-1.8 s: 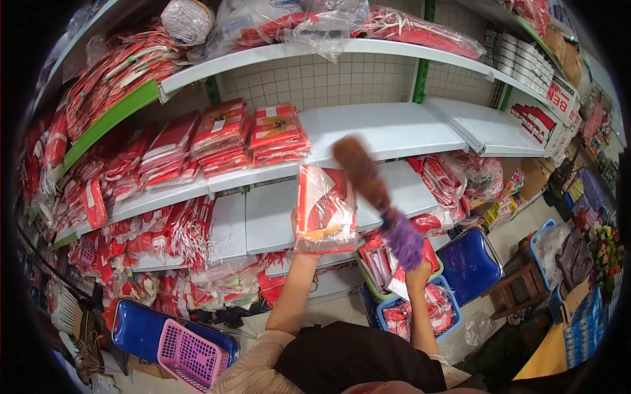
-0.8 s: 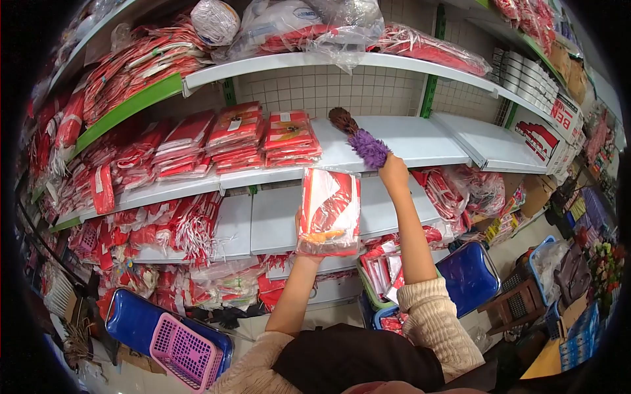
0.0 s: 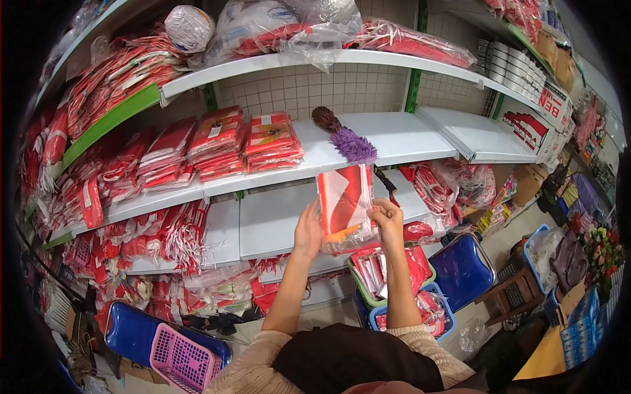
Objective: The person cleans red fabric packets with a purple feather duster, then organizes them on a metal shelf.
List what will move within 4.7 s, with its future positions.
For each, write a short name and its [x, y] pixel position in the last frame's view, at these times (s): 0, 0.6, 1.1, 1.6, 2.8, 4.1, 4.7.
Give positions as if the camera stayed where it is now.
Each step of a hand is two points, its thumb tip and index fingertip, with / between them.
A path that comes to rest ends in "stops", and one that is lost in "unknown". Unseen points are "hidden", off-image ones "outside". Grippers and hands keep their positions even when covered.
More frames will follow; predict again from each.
purple and brown feather duster: [353, 147] [353, 147] [361, 165] [377, 237] [380, 244] [359, 151] [359, 151]
red and white fabric packet with gold emblem: [347, 209] [328, 219] [321, 217] hidden hidden [296, 202] [271, 133]
left hand: [309, 208]/[322, 200] [297, 206]/[323, 194] [279, 210]/[307, 192] unknown
right hand: [368, 211]/[367, 201] [344, 190]/[347, 176] [369, 214]/[372, 209] [394, 254]/[400, 254] [403, 257]/[407, 255] [311, 204]/[318, 183] [281, 122]/[294, 116]

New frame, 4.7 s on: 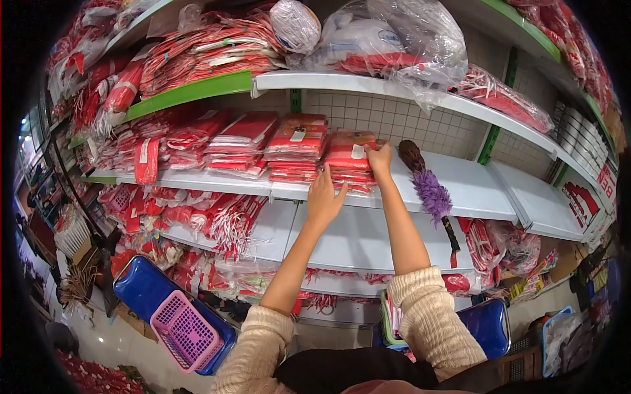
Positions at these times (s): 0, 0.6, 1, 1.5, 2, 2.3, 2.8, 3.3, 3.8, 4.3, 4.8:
red fabric packet with golden eagle print: hidden hidden hidden hidden [446, 353] [438, 358] [434, 363] [450, 365] [496, 338] [500, 298] [433, 253]
left hand: [347, 186]/[325, 165] [355, 192]/[341, 171] [390, 247]/[390, 234] [431, 314]/[435, 306] [425, 354]/[428, 350] [421, 358]/[420, 359] [415, 362]/[413, 362] [439, 355]/[440, 356] [475, 338]/[487, 328] [468, 311]/[482, 289] [405, 250]/[428, 252]
right hand: [366, 146]/[378, 143] [370, 153]/[381, 149] [397, 241]/[398, 233] [435, 326]/[436, 323] [422, 370]/[422, 369] [422, 374]/[424, 377] [423, 373]/[428, 376] [450, 378]/[452, 374] [487, 363]/[497, 355] [489, 324]/[503, 319] [440, 283]/[454, 273]

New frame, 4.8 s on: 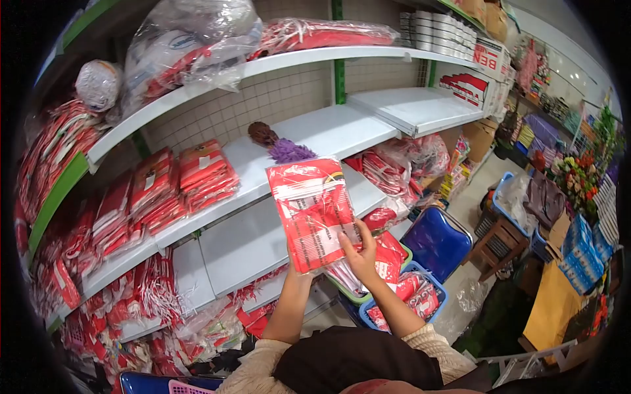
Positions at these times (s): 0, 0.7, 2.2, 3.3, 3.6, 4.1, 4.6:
purple and brown feather duster: [290, 152] [295, 159] [368, 263] [369, 238] [367, 231] [352, 224] [347, 242]
red fabric packet with golden eagle print: [314, 214] [259, 234] [313, 215] [313, 224] [302, 224] [282, 231] [259, 242]
left hand: [287, 227]/[310, 215] [236, 249]/[245, 229] [288, 208]/[309, 198] [291, 212]/[300, 206] [281, 211]/[292, 206] [260, 227]/[273, 219] [240, 241]/[253, 232]
right hand: [341, 235]/[349, 219] [319, 186]/[327, 175] [395, 285]/[399, 279] [395, 269]/[400, 259] [390, 263]/[395, 256] [381, 253]/[384, 247] [377, 267]/[379, 259]

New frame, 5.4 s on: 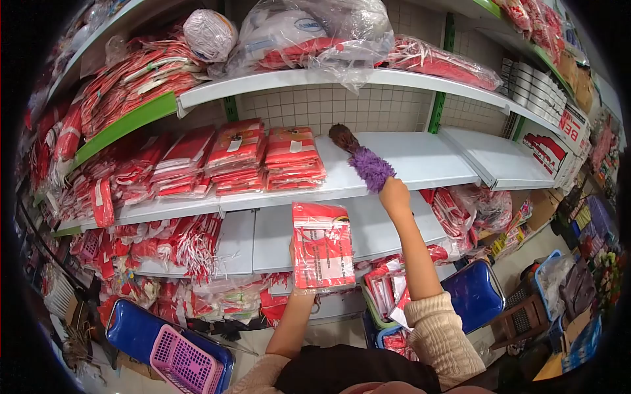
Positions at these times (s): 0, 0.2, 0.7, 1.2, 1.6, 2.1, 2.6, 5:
purple and brown feather duster: [371, 167] [369, 167] [373, 171] [373, 171] [373, 171] [383, 221] [399, 277] [391, 174]
red fabric packet with golden eagle print: [322, 245] [320, 246] [328, 244] [342, 229] [335, 253] [333, 253] [339, 253] [326, 235]
left hand: [300, 236]/[316, 230] [298, 239]/[315, 233] [304, 237]/[322, 229] [317, 239]/[345, 232] [298, 244]/[330, 231] [296, 244]/[324, 232] [310, 237]/[338, 229] unknown
right hand: [387, 190]/[390, 185] [381, 188]/[384, 186] [354, 235]/[359, 219] [340, 247]/[336, 227] [387, 198]/[393, 190] [389, 266]/[397, 259] [413, 304]/[417, 300] [356, 216]/[362, 203]

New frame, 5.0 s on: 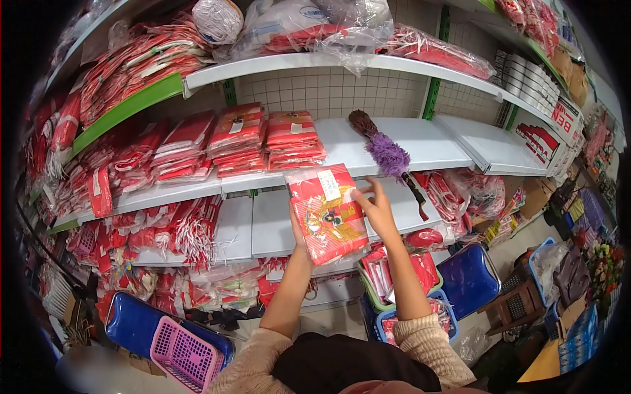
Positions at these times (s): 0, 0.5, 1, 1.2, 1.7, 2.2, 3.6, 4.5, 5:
red fabric packet with golden eagle print: [327, 214] [325, 161] [296, 122] [293, 129] stops
red fabric packet lettered 17 AGUS: hidden hidden hidden hidden hidden [434, 321] [443, 330] [438, 332] [468, 268]
right hand: [358, 192]/[363, 180] [348, 142]/[347, 135] [311, 106]/[310, 106] [304, 112]/[311, 114] [301, 173]/[308, 163] [380, 277]/[384, 272] [417, 347]/[418, 349] [429, 351]/[429, 348] [457, 310]/[457, 316]

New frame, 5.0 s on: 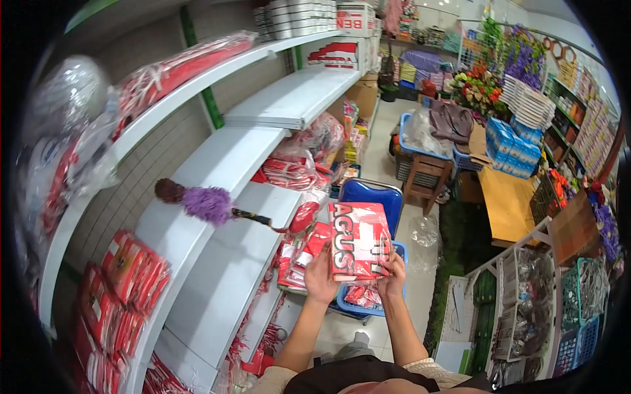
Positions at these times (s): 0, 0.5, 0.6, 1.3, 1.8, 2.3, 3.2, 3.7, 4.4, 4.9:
purple and brown feather duster: [209, 205] [209, 205] [209, 205] [276, 256] [321, 269] [308, 309] [295, 309] [237, 206] [200, 200] [200, 200]
red fabric packet lettered 17 AGUS: [359, 241] [217, 299] [209, 300] [193, 323] [191, 325] [201, 326] [197, 314] [193, 305] [190, 314] [216, 281]
left hand: [324, 258]/[331, 241] [208, 296]/[227, 274] [200, 306]/[214, 283] [189, 311]/[196, 294] [180, 298]/[195, 277] [201, 304]/[211, 284] [202, 303]/[208, 283] [192, 296]/[193, 277] [193, 297]/[189, 279] [211, 279]/[202, 266]
right hand: [386, 264]/[391, 267] [282, 288]/[283, 293] [262, 278]/[261, 280] [299, 299]/[299, 282] [343, 308]/[345, 306] [343, 323]/[343, 315] [329, 310]/[330, 302] [271, 241]/[271, 224] [201, 291]/[189, 273] [233, 267]/[218, 253]

